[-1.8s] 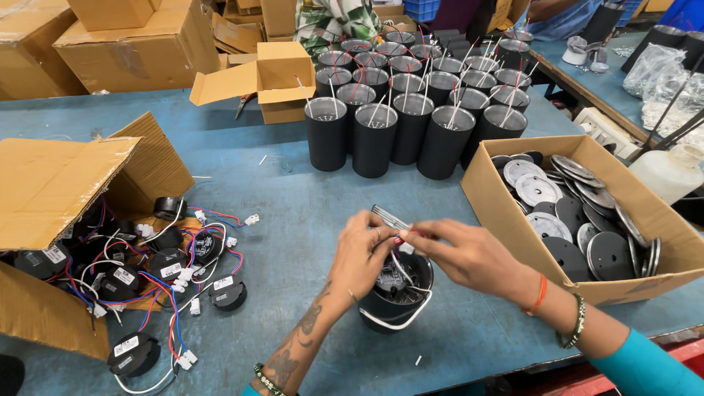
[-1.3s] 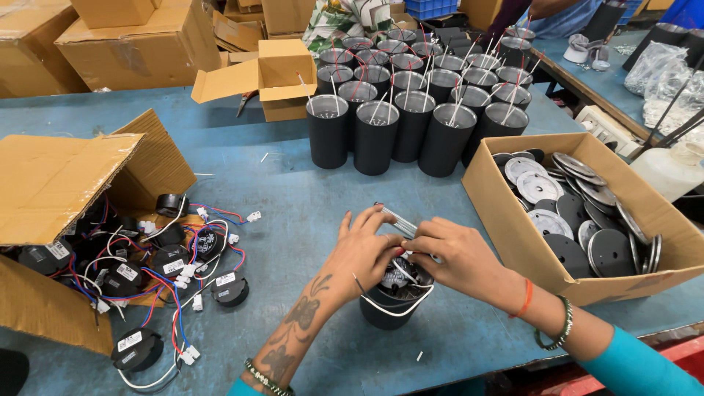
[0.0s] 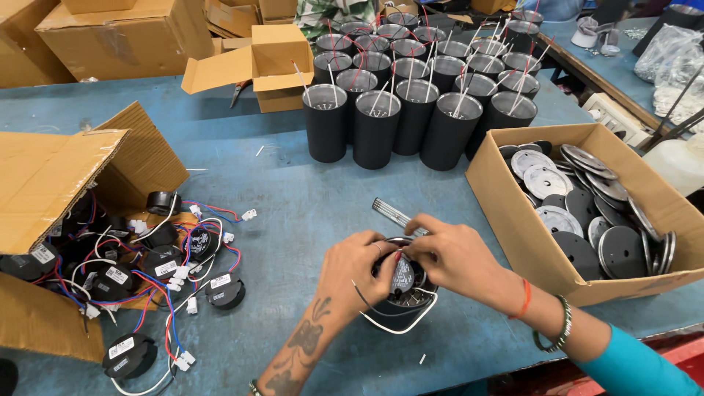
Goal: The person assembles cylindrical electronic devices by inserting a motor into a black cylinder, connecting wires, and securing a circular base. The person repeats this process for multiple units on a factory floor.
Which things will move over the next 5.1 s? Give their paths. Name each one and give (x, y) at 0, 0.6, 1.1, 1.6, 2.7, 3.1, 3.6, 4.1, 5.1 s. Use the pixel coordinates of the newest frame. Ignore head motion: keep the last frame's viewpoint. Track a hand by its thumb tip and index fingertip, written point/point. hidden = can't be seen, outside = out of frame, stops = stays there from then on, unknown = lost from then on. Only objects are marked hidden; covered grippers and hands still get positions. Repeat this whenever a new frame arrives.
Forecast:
black cylinder housing with wired motor: (398, 291) (387, 285) (388, 279) (386, 279) (383, 276) (389, 278) (375, 274) stops
round black base plate: (575, 255) (575, 255) (575, 255) (575, 255) (566, 251) (592, 259) (473, 304) (463, 308) (463, 308)
left hand: (394, 255)/(397, 247) (369, 278)/(360, 243) (371, 281)/(361, 250) (373, 286)/(361, 256) (372, 330)/(410, 296) (372, 346)/(401, 321) (451, 317)/(456, 310) (457, 251)/(461, 243) (458, 232)/(462, 228)
right hand: (418, 255)/(410, 254) (386, 253)/(370, 250) (409, 262)/(382, 241) (407, 265)/(388, 252) (570, 256)/(560, 222) (587, 249)/(605, 232) (465, 297)/(459, 275) (459, 270)/(476, 239) (486, 231)/(490, 213)

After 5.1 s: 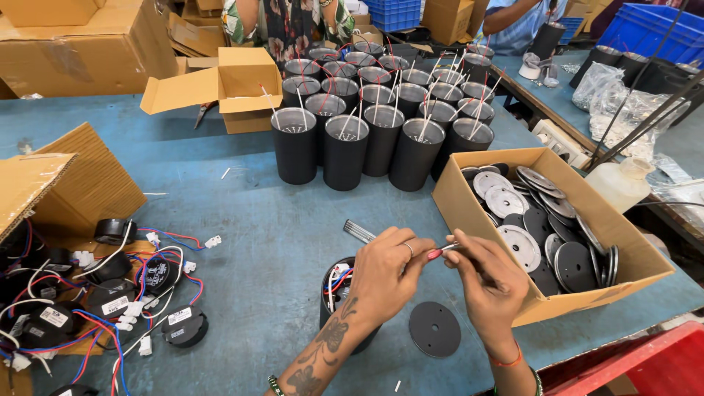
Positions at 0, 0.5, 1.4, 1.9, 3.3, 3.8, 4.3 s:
black cylinder housing with wired motor: (345, 299) (345, 299) (345, 299) (345, 299) (353, 317) (355, 311) (349, 308)
round black base plate: (435, 329) (435, 329) (464, 256) (440, 262) (365, 286) (357, 296) (351, 293)
left hand: (429, 254)/(432, 249) (427, 250)/(428, 248) (430, 260)/(430, 256) (428, 258)/(428, 247) (366, 341)/(337, 274) (366, 340)/(333, 276) (356, 333)/(314, 262)
right hand: (455, 252)/(458, 234) (448, 264)/(450, 243) (505, 258)/(459, 226) (459, 278)/(445, 219) (367, 321)/(344, 257) (365, 322)/(329, 268) (360, 326)/(326, 270)

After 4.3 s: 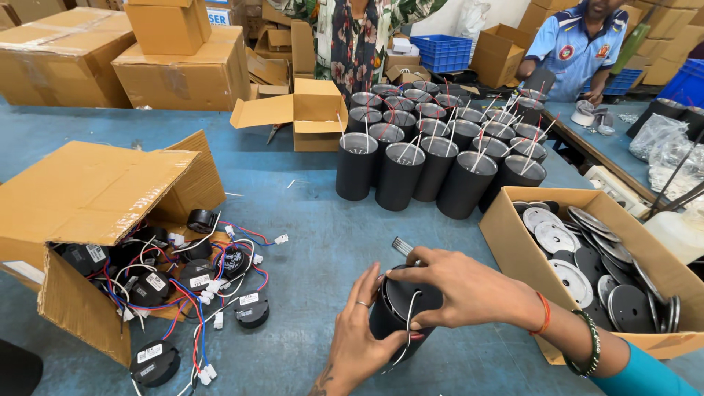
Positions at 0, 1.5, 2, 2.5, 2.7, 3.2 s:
left hand: (411, 336)/(377, 265) (423, 346)/(384, 276) stops
right hand: (419, 326)/(390, 273) (433, 325)/(382, 287) (431, 317)/(389, 279) (415, 318)/(402, 268) (435, 317)/(394, 270) (417, 319)/(431, 276)

